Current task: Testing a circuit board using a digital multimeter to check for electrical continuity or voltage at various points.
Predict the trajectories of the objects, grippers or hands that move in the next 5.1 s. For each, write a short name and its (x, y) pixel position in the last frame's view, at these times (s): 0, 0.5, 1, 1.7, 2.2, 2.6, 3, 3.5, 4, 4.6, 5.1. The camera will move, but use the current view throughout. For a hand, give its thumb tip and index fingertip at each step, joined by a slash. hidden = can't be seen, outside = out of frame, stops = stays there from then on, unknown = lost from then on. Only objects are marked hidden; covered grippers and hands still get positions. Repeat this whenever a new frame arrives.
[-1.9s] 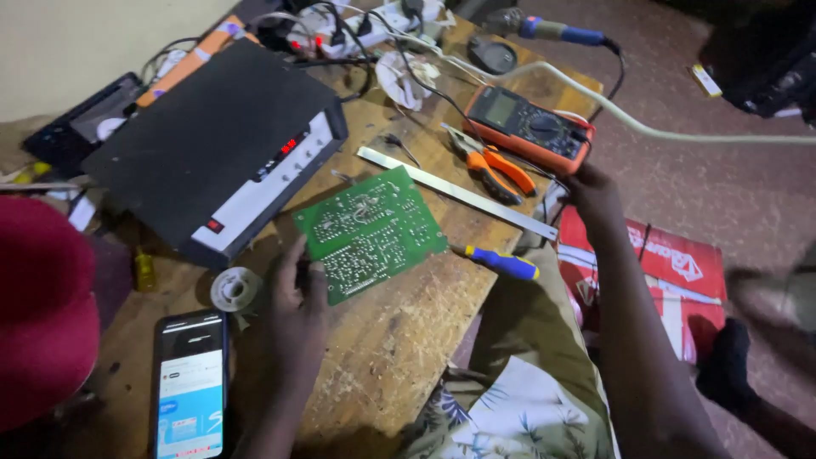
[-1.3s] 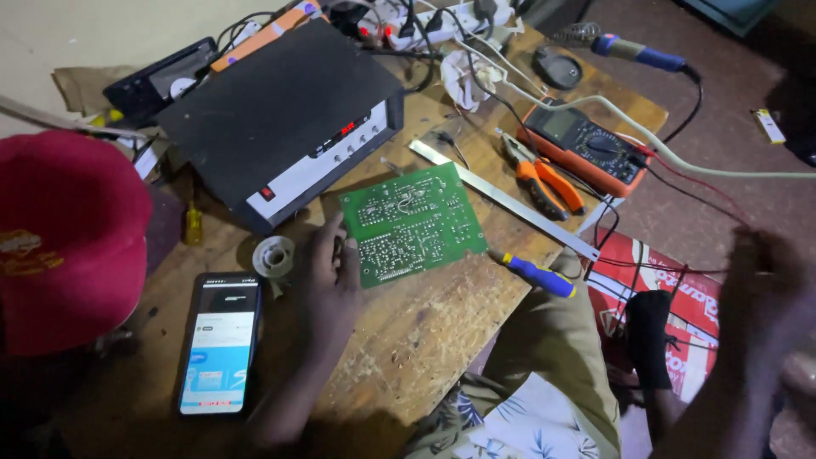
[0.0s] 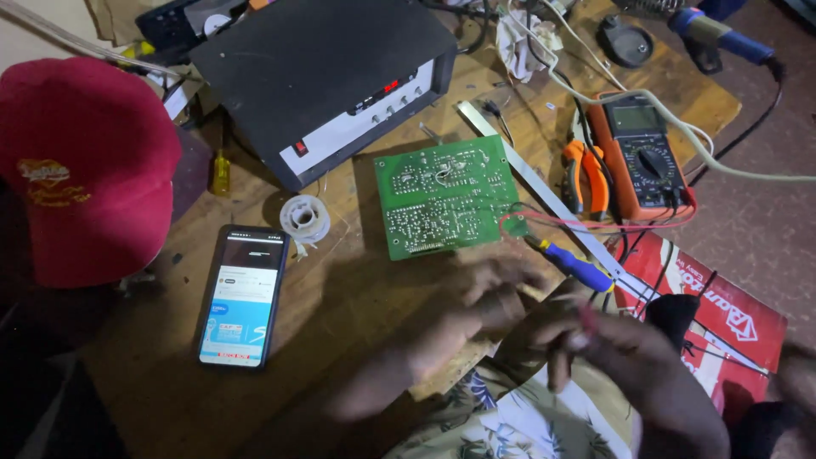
red multimeter probe: (585, 325) (495, 312) (408, 246) (412, 238) (411, 234) (413, 235) (418, 241) stops
black multimeter probe: hidden hidden hidden (525, 183) (548, 261) (554, 226) (520, 231) (516, 228) (513, 233) (508, 234) (507, 238)
left hand: (516, 295)/(540, 283) (457, 252)/(473, 292) (424, 242)/(440, 254) (432, 240)/(442, 226) (431, 235)/(443, 218) (439, 236)/(450, 222) (444, 238)/(454, 223) (440, 235)/(453, 223) (442, 233)/(455, 222) (439, 234)/(452, 216) (437, 232)/(451, 214)
right hand: (574, 336)/(536, 345) (488, 339)/(469, 348) (529, 283)/(506, 286) (543, 209)/(532, 173) (538, 227)/(548, 184) (532, 225)/(526, 197) (488, 223)/(495, 199) (490, 217)/(494, 204) (487, 222)/(493, 207) (477, 226)/(486, 209) (474, 227)/(482, 212)

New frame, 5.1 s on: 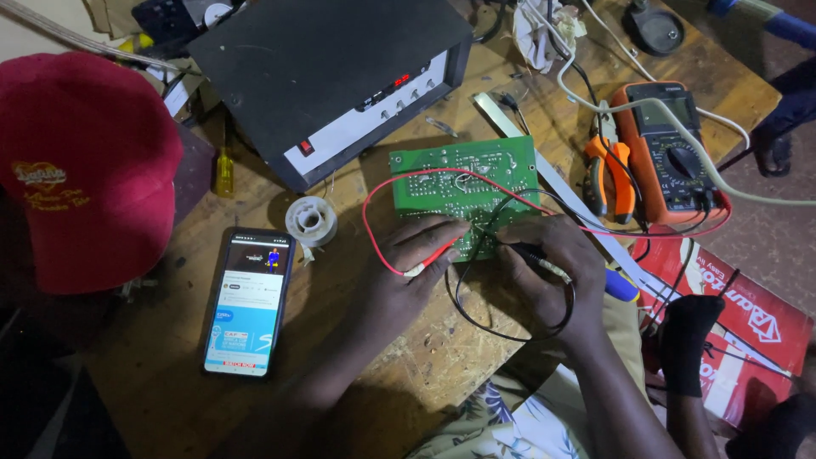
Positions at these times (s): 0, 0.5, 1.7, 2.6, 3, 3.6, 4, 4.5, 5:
red multimeter probe: (435, 255) (434, 256) (432, 259) (427, 257) (426, 261) (406, 247) stops
black multimeter probe: (529, 256) (529, 253) (532, 252) (533, 257) (533, 258) (522, 264) (522, 262) (514, 263) (510, 260)
left hand: (453, 249)/(468, 230) (456, 250)/(469, 231) (457, 254)/(469, 240) (452, 256)/(461, 240) (453, 259)/(463, 244) (436, 246)/(439, 242) stops
right hand: (493, 244)/(502, 227) (498, 241)/(505, 227) (497, 240)/(506, 227) (496, 246)/(505, 230) (499, 248)/(508, 235) (487, 253)/(495, 231) (484, 257)/(494, 234) (485, 258)/(489, 247) (482, 258)/(487, 247)

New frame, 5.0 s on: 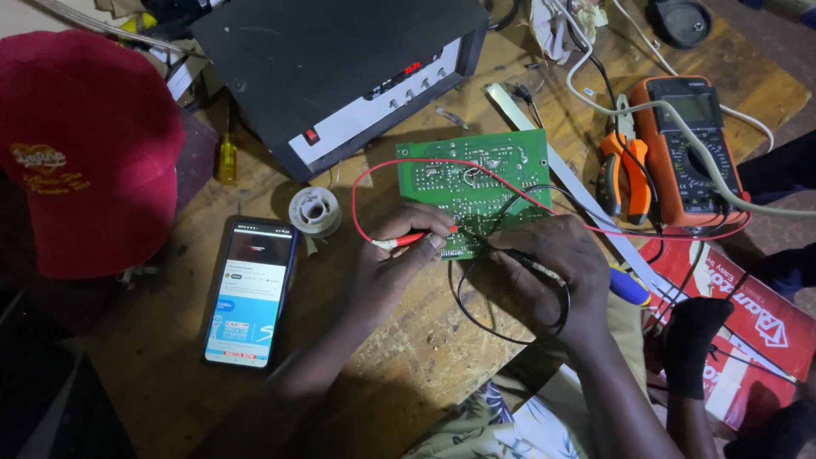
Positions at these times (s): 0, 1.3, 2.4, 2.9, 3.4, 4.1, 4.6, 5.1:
green circuit board: (474, 194) (474, 194) (474, 194) (469, 182) (463, 166) (462, 159) (470, 184) (468, 192)
red multimeter probe: (411, 238) (409, 239) (417, 236) (412, 201) (408, 192) (376, 187) (368, 195) (381, 198)
black multimeter probe: (518, 256) (516, 261) (515, 253) (537, 233) (531, 211) (550, 201) (567, 229) (551, 244)
left hand: (442, 235)/(444, 233) (441, 240)/(442, 234) (447, 236)/(452, 226) (436, 201)/(439, 190) (433, 187)/(437, 179) (402, 173)/(407, 172) (396, 191)/(399, 185) (413, 193)/(421, 205)
right hand: (488, 254)/(494, 243) (493, 265)/(493, 256) (494, 250)/(498, 239) (507, 220)/(502, 197) (504, 202)/(511, 185) (527, 189)/(534, 160) (542, 216)/(529, 211) (526, 238)/(519, 213)

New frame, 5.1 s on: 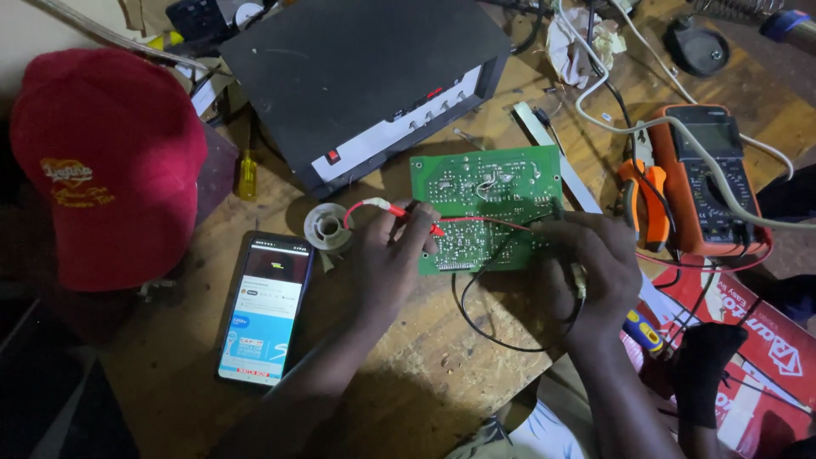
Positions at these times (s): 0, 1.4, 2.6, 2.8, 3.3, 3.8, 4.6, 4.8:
red multimeter probe: (400, 213) (396, 226) stops
black multimeter probe: (571, 265) (511, 270) (507, 265) (507, 263) (522, 263) stops
left hand: (432, 209)/(439, 221) (430, 221)/(436, 218) stops
right hand: (546, 259)/(539, 232) (483, 262)/(489, 246) (481, 256)/(478, 242) (484, 252)/(478, 242) (492, 250)/(486, 240) stops

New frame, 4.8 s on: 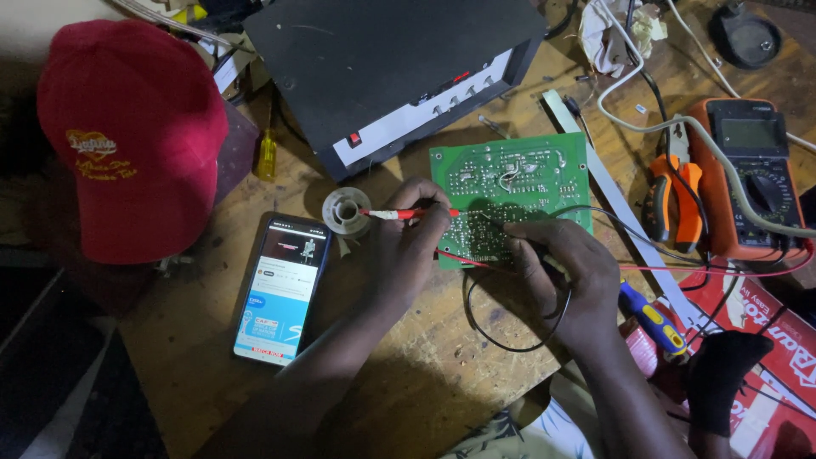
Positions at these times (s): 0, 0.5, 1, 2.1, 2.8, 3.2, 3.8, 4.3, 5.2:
black multimeter probe: (542, 254) (540, 253) (565, 230) (491, 79) stops
left hand: (447, 211)/(448, 213) (447, 212)/(448, 214) (448, 208)/(451, 209) (450, 200)/(452, 204) stops
right hand: (509, 235)/(507, 227) (510, 237)/(506, 227) (541, 204)/(527, 196) (492, 85)/(494, 79) (491, 85)/(499, 82) (492, 84)/(497, 79) (490, 83)/(499, 80) (494, 88)/(495, 83) (495, 89)/(502, 88)

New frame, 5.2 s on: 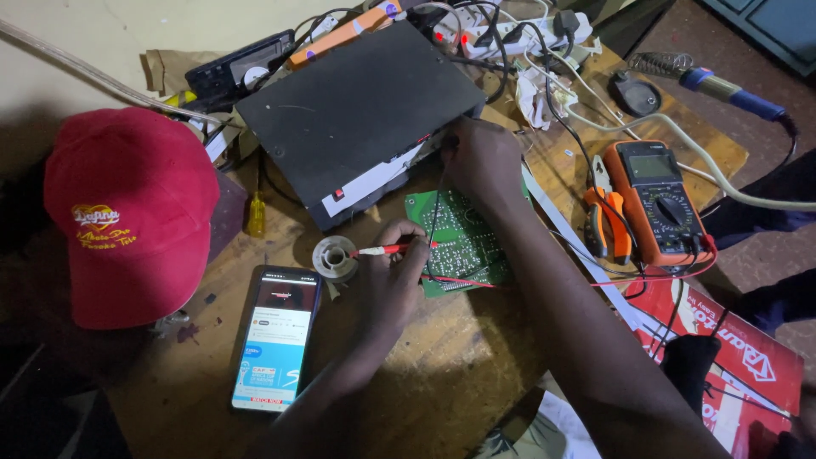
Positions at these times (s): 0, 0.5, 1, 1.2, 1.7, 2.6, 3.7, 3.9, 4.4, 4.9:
red multimeter probe: (393, 249) (393, 248) (397, 247) (395, 248) (398, 247) (446, 256) stops
black multimeter probe: (447, 142) (448, 141) (465, 142) (523, 205) (551, 296) (514, 275) (521, 271) stops
left hand: (424, 240)/(428, 246) (425, 240)/(429, 246) (429, 242)/(430, 242) (430, 243)/(430, 244) (426, 243)/(432, 244) (464, 245)/(465, 235) (472, 255)/(480, 236) stops
right hand: (452, 150)/(457, 149) (451, 149)/(457, 146) (473, 145)/(462, 132) (495, 209)/(469, 189) (530, 287)/(519, 269) (495, 274)/(499, 261) (500, 262)/(503, 250) stops

